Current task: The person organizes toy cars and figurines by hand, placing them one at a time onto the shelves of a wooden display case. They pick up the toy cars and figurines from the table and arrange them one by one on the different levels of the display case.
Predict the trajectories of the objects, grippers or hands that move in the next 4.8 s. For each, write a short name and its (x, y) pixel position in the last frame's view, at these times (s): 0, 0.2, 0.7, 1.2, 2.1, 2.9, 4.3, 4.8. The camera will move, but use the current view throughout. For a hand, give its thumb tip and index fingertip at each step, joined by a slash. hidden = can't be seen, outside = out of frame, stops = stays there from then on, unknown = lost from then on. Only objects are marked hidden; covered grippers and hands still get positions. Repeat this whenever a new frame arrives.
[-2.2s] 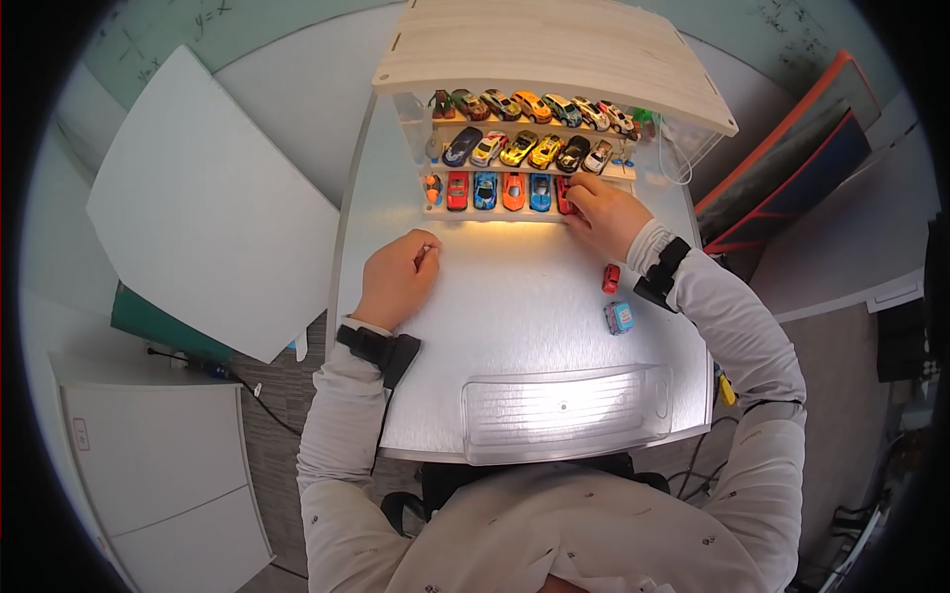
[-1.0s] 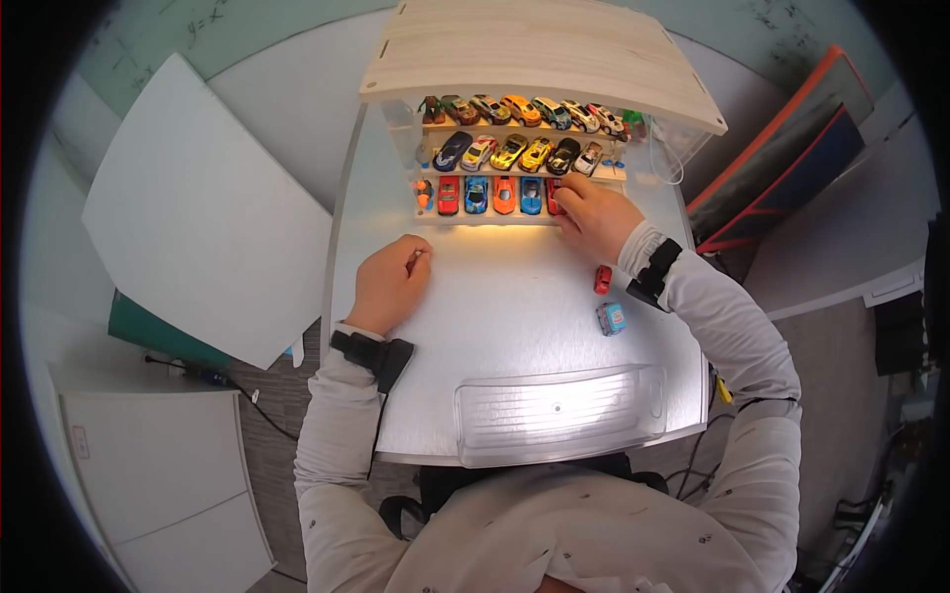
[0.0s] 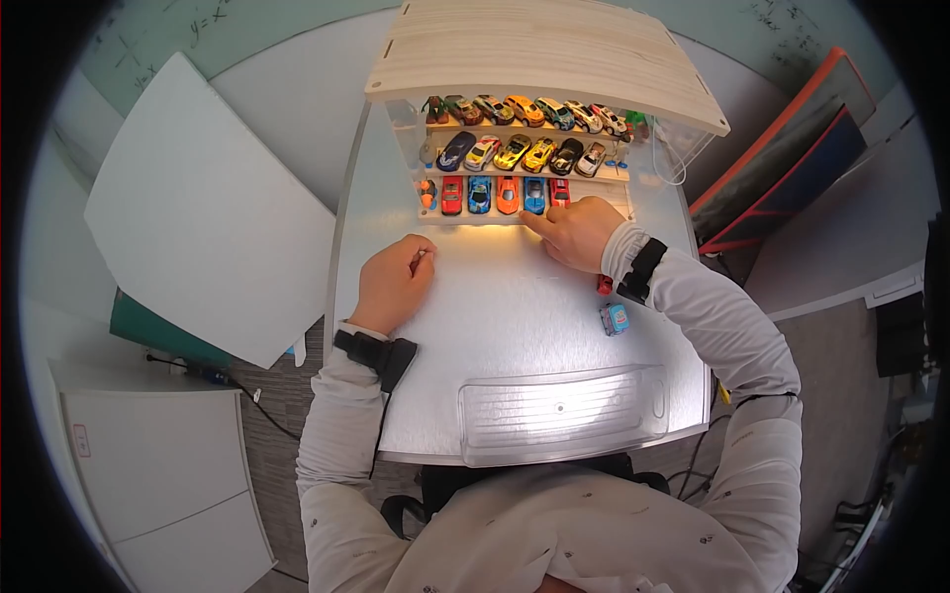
left hand: (428, 257)/(428, 250) (427, 258)/(429, 251) (428, 259)/(429, 251) (427, 256)/(428, 250) (429, 258)/(429, 252) (531, 222)/(535, 199) stops
right hand: (552, 238)/(530, 214) (554, 238)/(533, 214) (550, 236)/(534, 211) (548, 246)/(539, 227) (561, 271)/(566, 260) (674, 293)/(667, 290) (662, 297)/(656, 296) (662, 297)/(656, 297)

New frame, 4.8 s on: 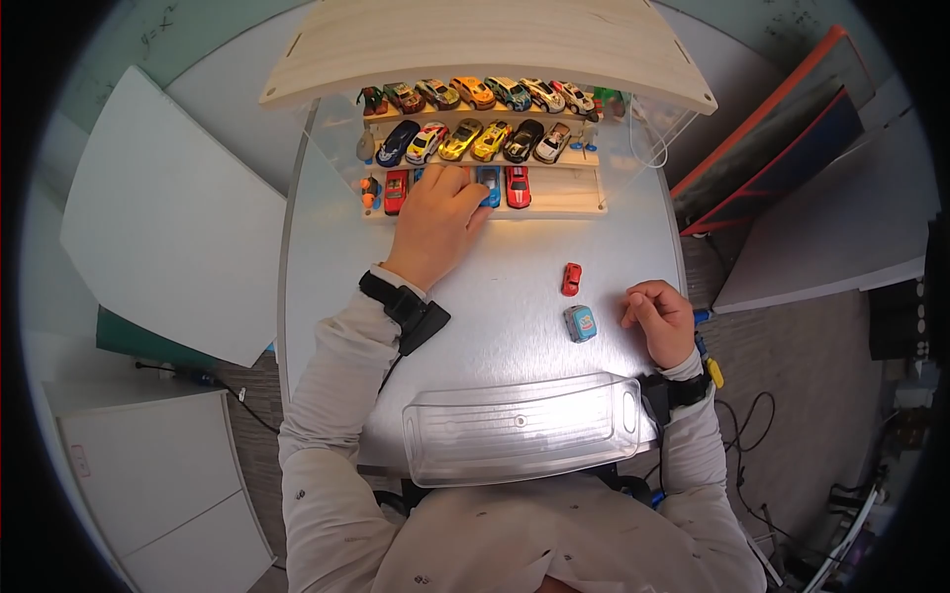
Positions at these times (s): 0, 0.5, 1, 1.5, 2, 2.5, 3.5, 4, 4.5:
light blue toy van: (580, 323) (580, 323) (580, 323) (580, 323) (587, 273) (556, 191) stops
left hand: (485, 211)/(483, 195) (486, 213)/(483, 193) (482, 221)/(478, 195) (440, 303)/(430, 291) (439, 305)/(425, 289) (430, 298)/(427, 289) (428, 297)/(427, 287) unknown
right hand: (634, 297)/(628, 296) (633, 297)/(629, 295) (628, 303)/(623, 292) (602, 358)/(598, 309) (593, 302)/(597, 259) (560, 209)/(570, 174) (559, 206)/(573, 180) (560, 208)/(574, 190) (567, 294)/(583, 264)

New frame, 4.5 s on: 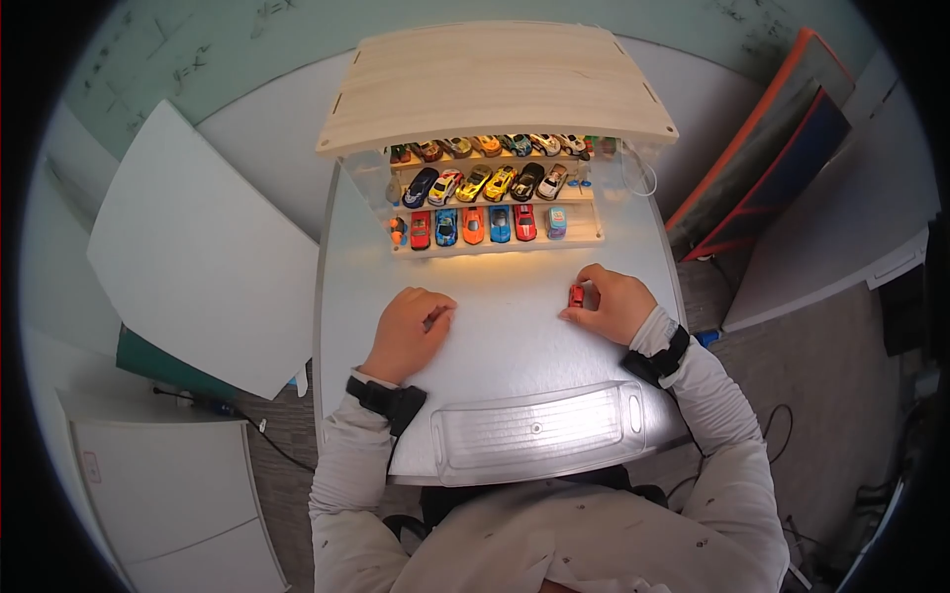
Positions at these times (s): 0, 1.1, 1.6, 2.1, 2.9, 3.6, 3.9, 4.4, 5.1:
small red toy car: (576, 296) (582, 244) (584, 241) (584, 241) (573, 229) stops
right hand: (571, 311)/(584, 285) (574, 253)/(585, 220) (580, 254)/(589, 233) (577, 254)/(585, 228) (584, 244)/(581, 220) stops

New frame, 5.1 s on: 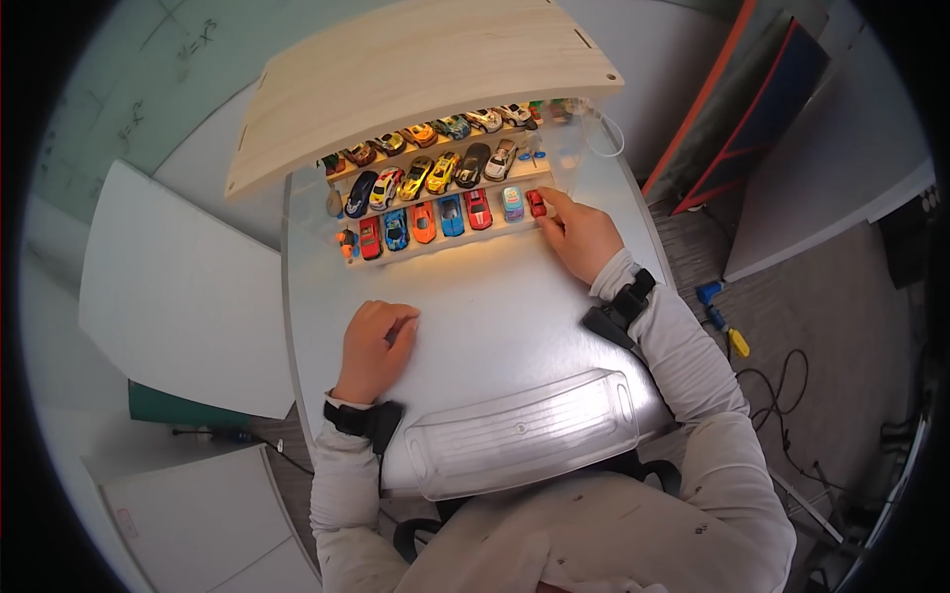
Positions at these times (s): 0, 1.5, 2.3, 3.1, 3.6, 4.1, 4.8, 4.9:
left hand: (410, 326)/(412, 318) (408, 326)/(409, 319) (383, 320)/(376, 343) (364, 311)/(352, 306) (363, 313)/(371, 332) (343, 321)/(369, 343) (371, 315)/(359, 332) (374, 318)/(356, 340)
right hand: (545, 219)/(544, 191) (586, 241)/(582, 219) (605, 259)/(600, 251) (603, 263)/(598, 256) (602, 268)/(597, 260) stops

